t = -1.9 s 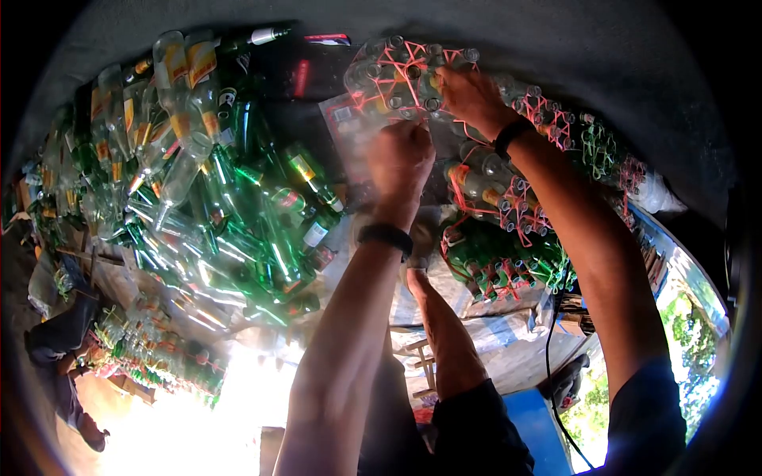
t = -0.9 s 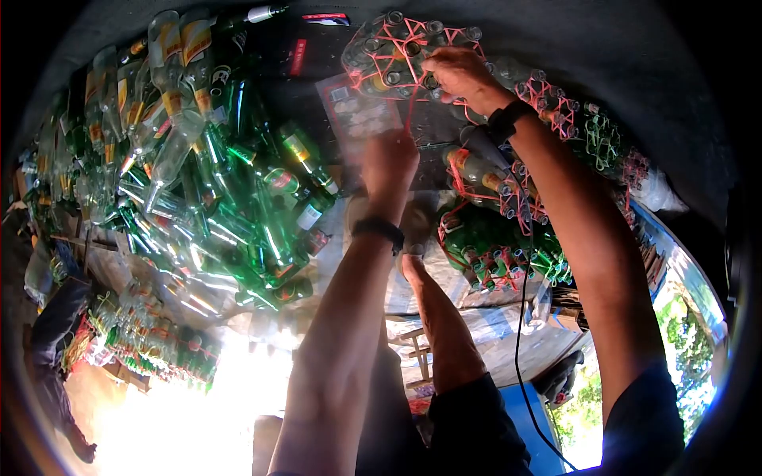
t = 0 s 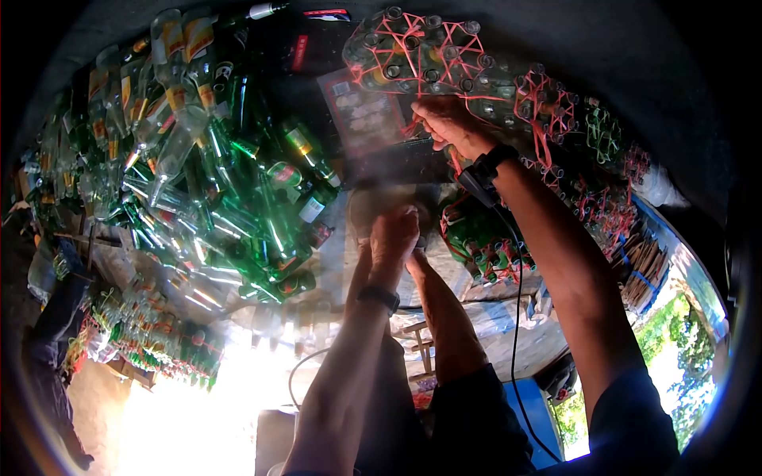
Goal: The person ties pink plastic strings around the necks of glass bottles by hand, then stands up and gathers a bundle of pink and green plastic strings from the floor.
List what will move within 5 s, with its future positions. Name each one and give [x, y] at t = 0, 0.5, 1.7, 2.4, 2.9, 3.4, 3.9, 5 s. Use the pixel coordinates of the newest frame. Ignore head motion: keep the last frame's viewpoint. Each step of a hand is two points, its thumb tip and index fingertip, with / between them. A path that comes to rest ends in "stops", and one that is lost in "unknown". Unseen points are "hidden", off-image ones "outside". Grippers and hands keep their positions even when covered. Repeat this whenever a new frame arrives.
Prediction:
left hand: [414, 207]/[412, 209] [404, 219]/[402, 217] [384, 405]/[373, 380] [364, 434]/[353, 418] [375, 441]/[369, 428] [388, 446]/[389, 432] [392, 445]/[399, 434] [437, 438]/[440, 429]
right hand: [414, 102]/[418, 117] [420, 104]/[422, 112] [494, 364]/[495, 356] [507, 374]/[509, 373] [494, 387]/[497, 379] [544, 372]/[546, 369] [490, 394]/[489, 388] [467, 370]/[482, 359]

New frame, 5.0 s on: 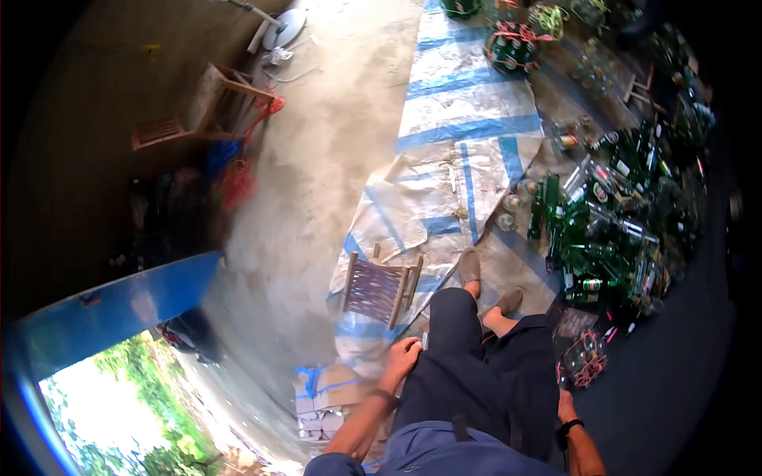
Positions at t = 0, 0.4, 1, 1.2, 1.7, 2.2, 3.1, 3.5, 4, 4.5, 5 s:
left hand: [417, 339]/[419, 337] [405, 343]/[407, 340] [421, 359]/[422, 357] [394, 338]/[398, 336] [354, 315]/[361, 314] [348, 275]/[354, 275] [262, 241]/[271, 241] [232, 210]/[238, 210] [228, 200]/[232, 202] [216, 199]/[217, 202] [218, 185]/[220, 187]
right hand: [558, 388]/[553, 392] [563, 362]/[563, 360] [577, 301]/[579, 300] [562, 279]/[566, 279] [494, 215]/[504, 215] [437, 101]/[446, 103] [296, 103]/[305, 104] [265, 86]/[271, 85] [230, 110]/[232, 108] [214, 160]/[210, 158] [225, 173]/[216, 175]

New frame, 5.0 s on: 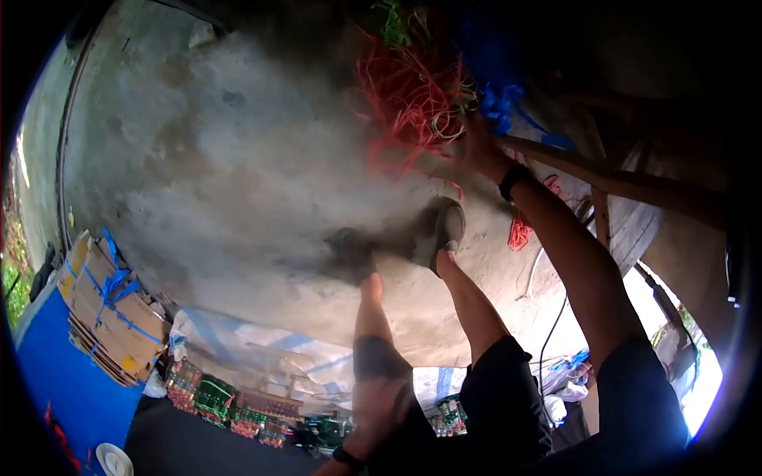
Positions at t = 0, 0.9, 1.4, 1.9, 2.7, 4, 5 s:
tangled bundle of pink plastic strings: [408, 101] [401, 135] [393, 145] [405, 142] [640, 112] hidden hidden
left hand: [408, 390]/[403, 381] [416, 381]/[411, 364] [415, 382]/[410, 367] [411, 388]/[407, 373] [403, 389]/[397, 378] [379, 403]/[375, 391] outside/[663, 451]
right hand: [454, 146]/[459, 103] [424, 163]/[414, 151] [407, 174]/[399, 154] [443, 169]/[432, 158] [684, 190]/[696, 147] unknown

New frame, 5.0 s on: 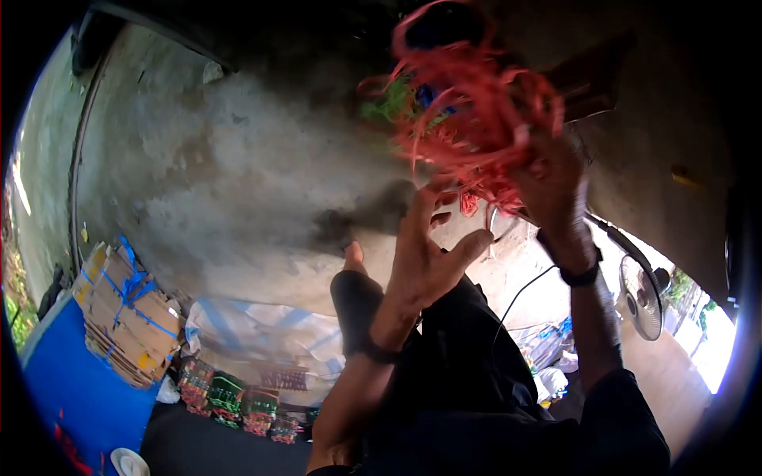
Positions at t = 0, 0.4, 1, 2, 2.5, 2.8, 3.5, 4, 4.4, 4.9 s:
tangled bundle of pink plastic strings: [474, 119] [387, 176] [373, 222] [346, 267] [326, 278] [302, 304] [264, 341] [264, 353] [259, 371] [244, 388]
tangled bundle of green plastic strings: [395, 101] [395, 101] [413, 111] [401, 118] [396, 119] [398, 119] [370, 129] stops
left hand: [482, 228]/[455, 178] [372, 204]/[385, 190] [357, 240]/[375, 227] [336, 306]/[344, 295] [305, 315]/[304, 299] [273, 339]/[278, 323] [230, 380]/[239, 356] [227, 414]/[235, 381] [226, 439]/[236, 404] [212, 446]/[218, 416]
right hand: [509, 163]/[515, 140] [400, 241]/[391, 217] [422, 161]/[420, 156] [415, 150]/[412, 153] [439, 122]/[437, 124] [461, 88]/[461, 92] [447, 116]/[451, 117] [345, 185]/[348, 191] [391, 164]/[392, 169] [334, 212]/[330, 193]

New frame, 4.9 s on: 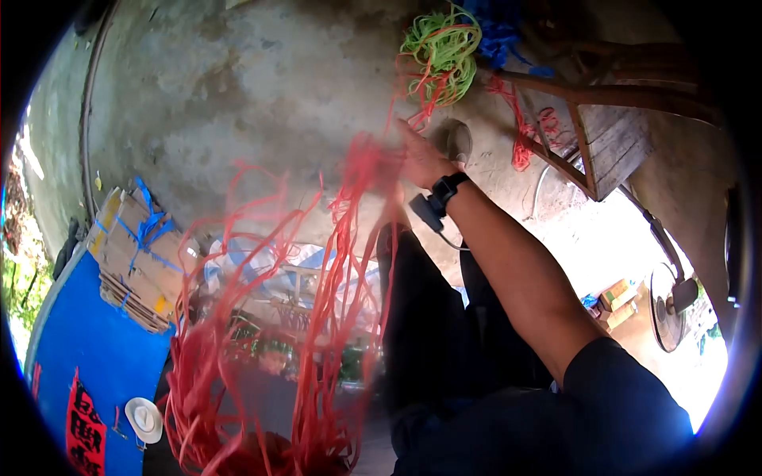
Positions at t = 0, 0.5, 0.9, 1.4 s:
tangled bundle of pink plastic strings: [268, 357] [266, 331] [325, 293] [420, 210]
left hand: [232, 428]/[237, 389] [230, 405]/[233, 369] [300, 344]/[307, 318] [429, 266]/[423, 233]
right hand: [386, 148]/[382, 126] [447, 116]/[438, 115] [513, 177]/[492, 181] [451, 306]/[443, 293]

